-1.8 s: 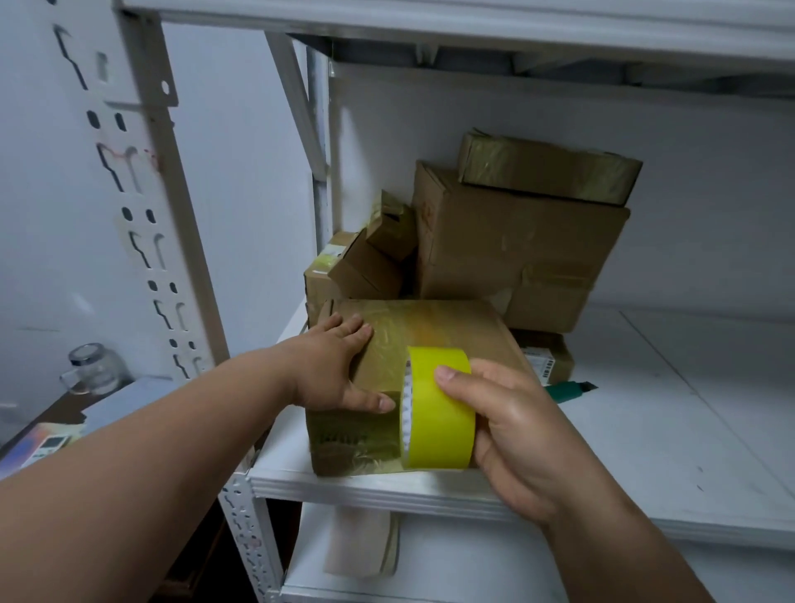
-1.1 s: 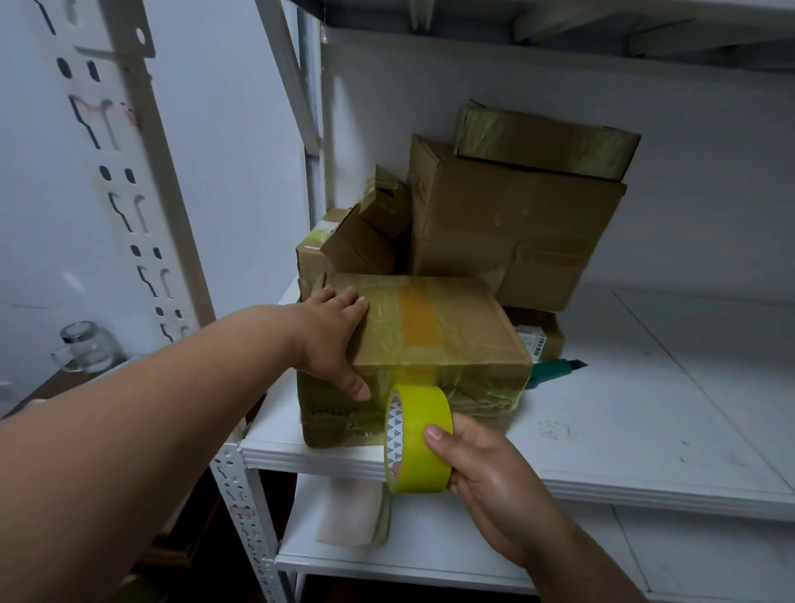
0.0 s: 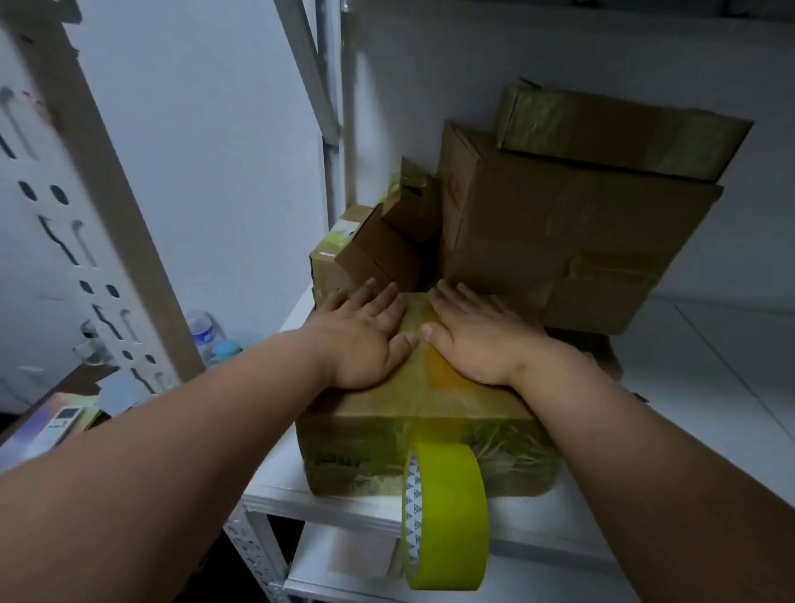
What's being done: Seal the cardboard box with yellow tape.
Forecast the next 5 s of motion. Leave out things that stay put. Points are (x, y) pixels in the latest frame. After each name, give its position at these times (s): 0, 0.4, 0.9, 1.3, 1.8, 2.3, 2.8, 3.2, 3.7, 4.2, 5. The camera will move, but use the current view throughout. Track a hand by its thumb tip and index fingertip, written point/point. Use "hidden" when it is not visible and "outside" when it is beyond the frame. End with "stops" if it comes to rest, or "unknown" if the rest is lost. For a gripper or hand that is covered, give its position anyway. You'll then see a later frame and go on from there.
taped cardboard box: (429, 392) (431, 393) (439, 402) (441, 404) (453, 412) (455, 374) (443, 366) (438, 369) (448, 366) (453, 372) (446, 370)
yellow tape roll: (445, 516) (445, 516) (445, 516) (445, 516) (460, 376) (470, 284) (459, 266) (477, 309) (461, 454) (466, 454) (457, 449)
left hand: (416, 334)/(406, 293) (416, 333)/(406, 291) (443, 439)/(426, 344) (427, 426)/(422, 342) (414, 300)/(389, 329) (398, 336)/(404, 273) (408, 310)/(405, 277) (410, 299)/(412, 277) (407, 300)/(412, 273) (448, 342)/(453, 302) (438, 357)/(446, 297)
right hand: (421, 324)/(428, 290) (431, 402)/(427, 338) (434, 421)/(429, 348) (513, 513)/(519, 444) (431, 496)/(421, 405) (445, 313)/(443, 319) (433, 251)/(432, 291) (465, 267)/(457, 308) (461, 426)/(441, 419) (492, 400)/(500, 411) (466, 352)/(463, 304)

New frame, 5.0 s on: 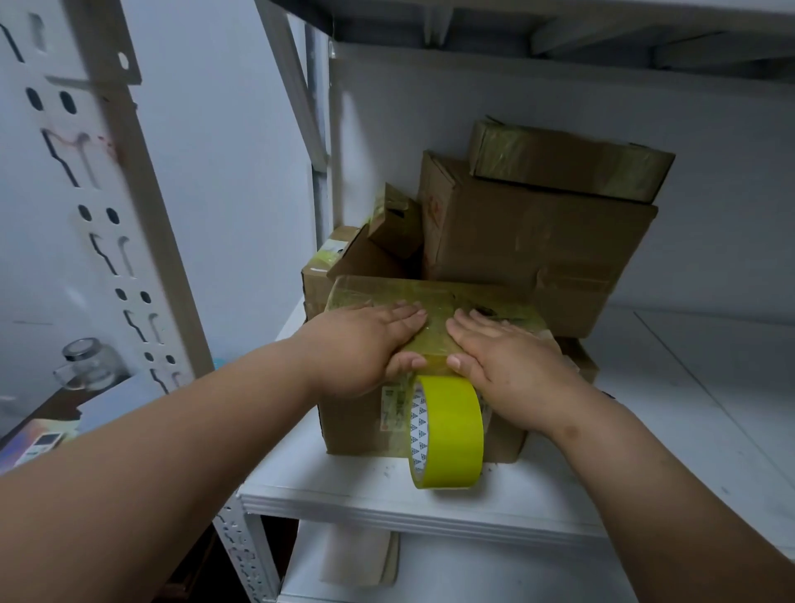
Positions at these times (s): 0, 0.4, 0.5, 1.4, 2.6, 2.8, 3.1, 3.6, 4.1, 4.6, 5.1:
taped cardboard box: (431, 367) (433, 366) (433, 366) (413, 389) (424, 387) stops
yellow tape roll: (446, 431) (446, 431) (446, 431) (435, 291) (429, 476) stops
left hand: (423, 353)/(428, 302) (422, 351)/(429, 306) (424, 349)/(431, 307) (389, 396)/(390, 321) (374, 425)/(388, 316) (374, 427)/(389, 318) (379, 422)/(430, 344) (423, 374)/(421, 332) (426, 342)/(422, 314) (425, 345)/(419, 310) (423, 343)/(411, 341)
right hand: (448, 349)/(444, 309) (499, 407)/(475, 352) (482, 465)/(477, 398) (439, 285)/(420, 302) (423, 467)/(416, 451) (419, 467)/(403, 443) (486, 403)/(485, 402) (431, 391)/(436, 340) (422, 338)/(428, 307) (424, 336)/(430, 308) (447, 386)/(433, 347)

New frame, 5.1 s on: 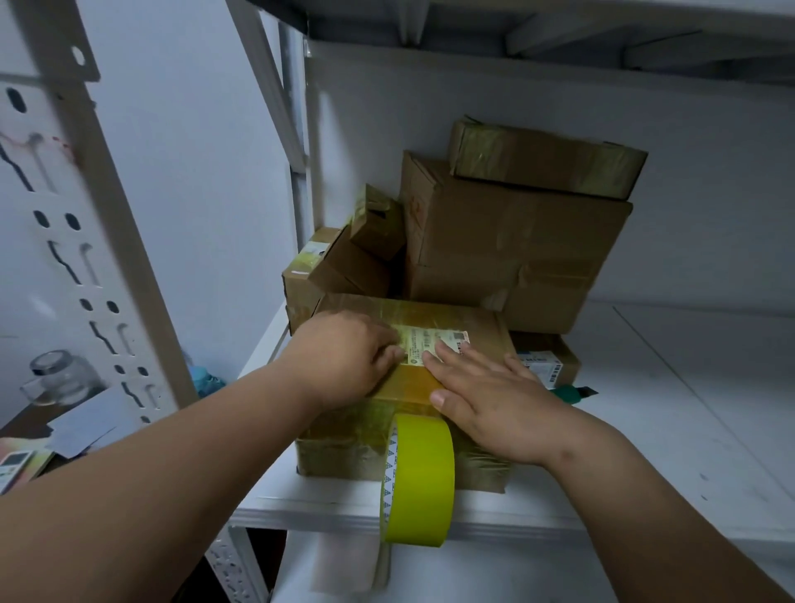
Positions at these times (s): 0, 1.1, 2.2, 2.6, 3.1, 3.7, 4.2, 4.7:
taped cardboard box: (406, 392) (413, 411) (398, 372) (397, 373) (404, 374) (404, 372) (398, 374) (396, 374)
yellow tape roll: (417, 480) (437, 379) (416, 271) (408, 299) (416, 428) (424, 437) (416, 442) (416, 442)
left hand: (407, 345)/(396, 343) (397, 328)/(396, 324) (374, 315)/(380, 285) (368, 306)/(377, 281) (368, 306)/(374, 279) (399, 335)/(409, 305) (392, 355)/(405, 317) (398, 360)/(406, 320)
right hand: (433, 388)/(418, 348) (457, 315)/(446, 315) (408, 293)/(406, 293) (401, 267)/(396, 300) (414, 402)/(393, 399) (418, 418)/(438, 401) (410, 356)/(398, 315) (416, 362)/(396, 323)

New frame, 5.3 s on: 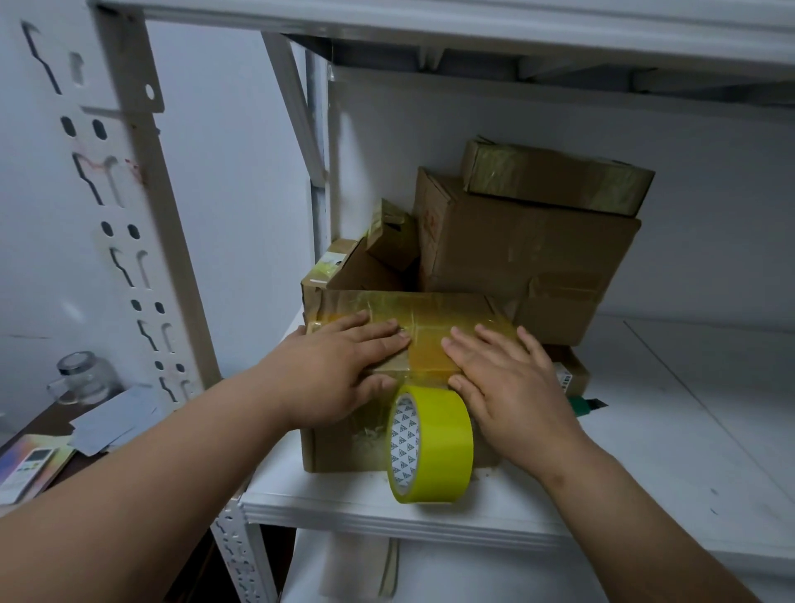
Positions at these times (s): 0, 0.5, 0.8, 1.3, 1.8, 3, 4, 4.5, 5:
taped cardboard box: (416, 379) (454, 417) (441, 384) (427, 400) stops
yellow tape roll: (430, 444) (473, 353) (459, 307) (435, 312) (453, 464) (455, 483) stops
left hand: (398, 375)/(411, 327) (414, 328)/(426, 323) (415, 333)/(418, 297) (396, 347)/(402, 321) (393, 343)/(401, 318) (438, 376)/(434, 336) (431, 351)/(429, 314) (436, 381)/(442, 344) (443, 393)/(442, 345)
right hand: (457, 372)/(443, 337) (422, 418)/(442, 349) (426, 341)/(439, 348) (426, 318)/(421, 327) (437, 431)/(421, 426) (431, 378)/(432, 339) (437, 381)/(437, 333) (435, 387)/(445, 337) (447, 396)/(452, 346)

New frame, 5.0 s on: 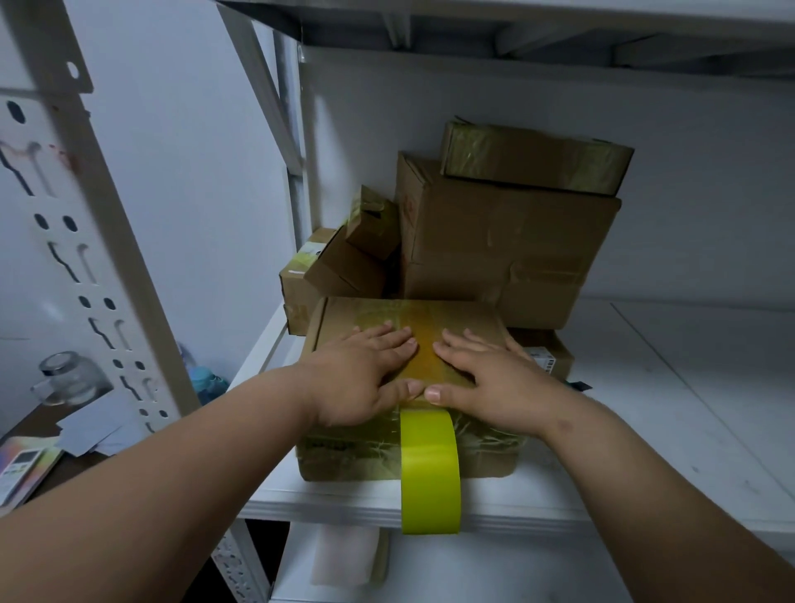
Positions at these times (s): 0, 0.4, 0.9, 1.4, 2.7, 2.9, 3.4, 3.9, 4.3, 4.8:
yellow tape roll: (430, 471) (428, 469) (430, 537) (416, 519) (418, 512) (418, 513) stops
green utility knife: (580, 387) (580, 387) (580, 387) (580, 387) (580, 387) (570, 398) (583, 422) (554, 467) (512, 515) (500, 505)
left hand: (419, 382)/(419, 334) (420, 382)/(418, 341) (418, 381)/(416, 340) (412, 393)/(405, 362) (415, 460)/(414, 457) (415, 460)/(415, 457) (414, 465)/(420, 453) (412, 465)/(420, 456) (410, 461)/(417, 453) (410, 455)/(420, 455)
right hand: (423, 385)/(430, 335) (425, 479)/(418, 478) (434, 542)/(407, 511) (423, 539)/(405, 516) (550, 427)/(542, 393) (512, 410)/(509, 380) (573, 446)/(580, 427) (547, 464)/(528, 442) (500, 471)/(466, 407) (490, 473)/(455, 420)

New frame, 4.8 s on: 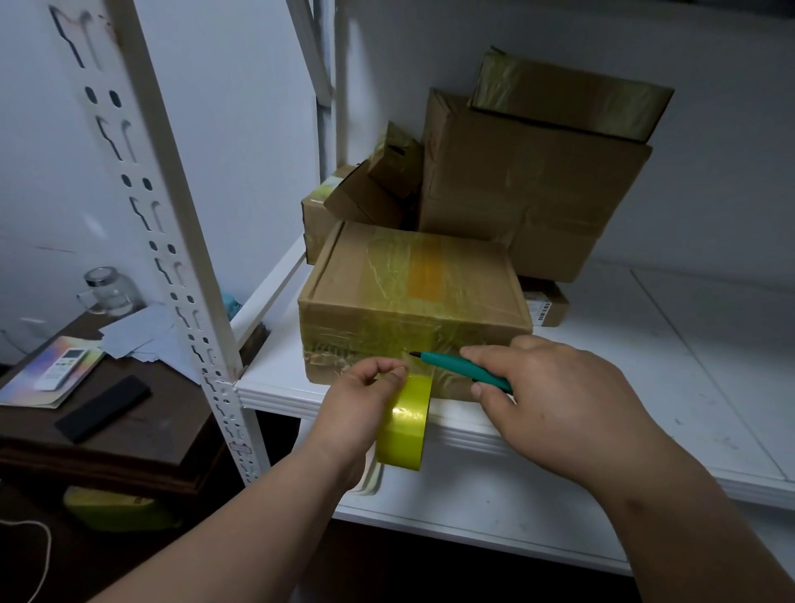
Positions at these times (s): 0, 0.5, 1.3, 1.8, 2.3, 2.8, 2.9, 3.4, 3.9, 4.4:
yellow tape roll: (402, 421) (396, 417) (392, 440) (441, 459) (445, 469) (460, 496) (466, 501) (491, 495) (489, 495) (496, 487)
green utility knife: (466, 369) (470, 365) (554, 380) (569, 378) (589, 398) stops
left hand: (404, 364)/(413, 365) (398, 366)/(408, 368) (406, 380)/(415, 391) (459, 395)/(465, 407) (458, 406)/(462, 416) (470, 416)/(453, 454) (470, 414)/(459, 453) (500, 429)/(489, 452) (506, 443)/(491, 411) (481, 426)/(473, 405)
right hand: (470, 370)/(445, 327) (473, 363)/(452, 323) (562, 397)/(543, 376) (578, 393)/(582, 377) (469, 413)/(477, 429) (482, 420)/(490, 439) (483, 419)/(493, 438) (496, 409)/(498, 422) (492, 413)/(510, 400) (508, 384)/(505, 389)

